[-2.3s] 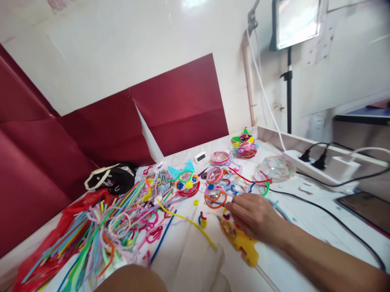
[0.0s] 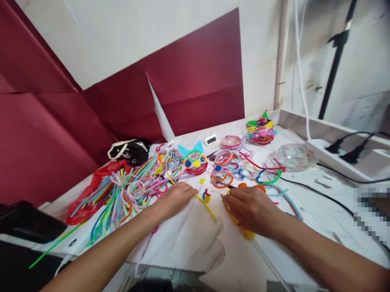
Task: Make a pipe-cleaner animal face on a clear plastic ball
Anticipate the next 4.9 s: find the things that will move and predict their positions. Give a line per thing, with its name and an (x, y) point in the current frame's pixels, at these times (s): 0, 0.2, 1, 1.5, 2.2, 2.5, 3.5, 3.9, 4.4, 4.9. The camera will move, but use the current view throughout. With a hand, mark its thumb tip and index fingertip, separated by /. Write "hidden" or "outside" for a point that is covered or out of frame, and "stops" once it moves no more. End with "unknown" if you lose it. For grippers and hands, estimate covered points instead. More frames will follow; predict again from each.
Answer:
yellow pipe cleaner: (196, 196) (197, 196) (198, 187) (198, 192) (195, 194) (194, 191) (194, 191) (192, 185) (199, 173) (201, 169)
left hand: (193, 195)/(198, 196) (195, 193)/(196, 196) (192, 186)/(199, 182) (194, 191)/(197, 192) (193, 191)/(193, 195) (190, 188)/(192, 193) (188, 193)/(196, 191) (186, 189)/(193, 184) (178, 179)/(184, 177) (174, 175)/(178, 174)
right hand: (230, 203)/(228, 209) (229, 202)/(226, 207) (227, 201)/(223, 204) (232, 195)/(229, 196) (233, 195)/(228, 196) (233, 199)/(227, 197) (212, 195)/(210, 196) (213, 186)/(220, 195) (218, 174)/(223, 182) (222, 170)/(228, 177)

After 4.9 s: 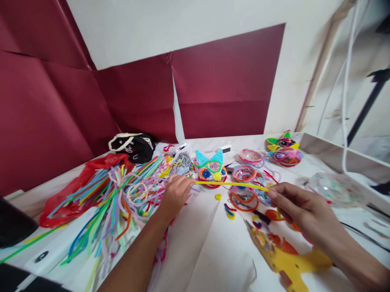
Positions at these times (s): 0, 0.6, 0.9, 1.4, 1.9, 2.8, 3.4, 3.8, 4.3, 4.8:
yellow pipe cleaner: (232, 184) (234, 182) (262, 154) (238, 152) (199, 231) stops
dark blue pipe cleaner: hidden (171, 225) (178, 213) (180, 215) (172, 216) (162, 229) (166, 228) (174, 221) (197, 195) (200, 191)
lilac pipe cleaner: (196, 191) (199, 196) (196, 192) (194, 186) (189, 186) (186, 191) (189, 190) (195, 188) (199, 190) (208, 184)
left hand: (193, 184)/(196, 183) (191, 181)/(191, 183) (186, 179)/(187, 181) (183, 175)/(183, 176) (185, 175)/(183, 176) (193, 183)/(194, 183) (195, 184)/(194, 179) (197, 188)/(198, 185) (200, 194)/(201, 190) (198, 190)/(199, 191)
right hand: (267, 192)/(268, 201) (273, 189)/(274, 196) (292, 181)/(292, 188) (274, 191)/(273, 197) (250, 222)/(255, 236) (190, 187)/(193, 192) (195, 186)/(199, 189) (202, 179)/(206, 183) (207, 185)/(207, 186) (228, 171)/(231, 173)

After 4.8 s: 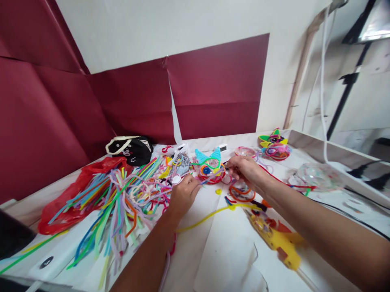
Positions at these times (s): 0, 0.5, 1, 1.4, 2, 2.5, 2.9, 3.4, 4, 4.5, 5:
dark blue pipe cleaner: (206, 181) (205, 181) (210, 181) (197, 175) (223, 186) stops
lilac pipe cleaner: (212, 175) (214, 173) (213, 174) (203, 166) (215, 185) stops
left hand: (200, 185)/(200, 187) (201, 185)/(203, 188) (203, 185)/(204, 189) (192, 178)/(194, 181) unknown
right hand: (228, 165)/(230, 167) (230, 159)/(231, 158) (224, 164)/(226, 163) (230, 158)/(235, 160) (249, 202)/(255, 205) (266, 228)/(274, 239) (268, 222)/(277, 234) (277, 222)/(278, 231) (274, 224)/(270, 233) (267, 223)/(265, 236) (265, 221)/(265, 235)

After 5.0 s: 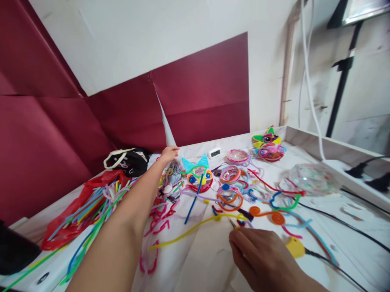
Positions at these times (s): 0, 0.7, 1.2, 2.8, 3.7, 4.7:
left hand: (179, 148)/(179, 149) (182, 148)/(184, 147) (206, 208)/(207, 218) (248, 283)/(241, 272) (224, 235)/(232, 227) (211, 218)/(217, 214)
right hand: (237, 239)/(236, 255) (234, 239)/(236, 254) (244, 231)/(255, 255) (232, 248)/(250, 268) (240, 217)/(244, 231) (245, 221)/(249, 233)

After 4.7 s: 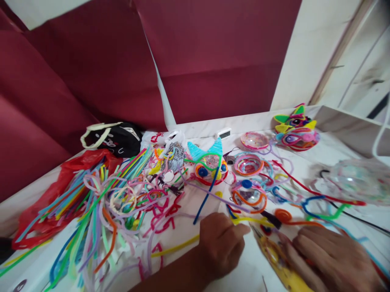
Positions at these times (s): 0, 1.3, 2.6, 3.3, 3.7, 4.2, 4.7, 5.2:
dark blue pipe cleaner: (207, 195) hidden (199, 209) (206, 221) stops
lilac pipe cleaner: (208, 192) (193, 180) (200, 214) (206, 231) stops
left hand: (238, 232)/(249, 230) (178, 182)/(183, 170) (183, 191)/(193, 189) (190, 182)/(194, 181) (190, 183)/(193, 178) (190, 181)/(189, 172) (188, 181)/(185, 171) (189, 183)/(185, 172)
right hand: (290, 244)/(294, 258) (286, 246)/(294, 262) (282, 259)/(296, 282) (286, 261)/(293, 281) (284, 266)/(290, 284) (283, 257)/(289, 276) (286, 256)/(291, 272) (287, 256)/(293, 273)

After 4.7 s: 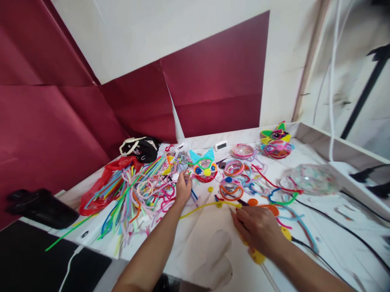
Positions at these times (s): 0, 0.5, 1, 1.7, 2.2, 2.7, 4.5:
left hand: (189, 178)/(188, 172) (190, 180)/(187, 172) (204, 173)/(193, 166) (207, 172)/(191, 164) (204, 172)/(188, 164) (201, 174)/(188, 165) unknown
right hand: (236, 213)/(242, 226) (236, 213)/(242, 226) (235, 212)/(242, 226) (235, 213)/(242, 227) (235, 213)/(241, 227) (235, 213)/(240, 227) (252, 192)/(264, 207)

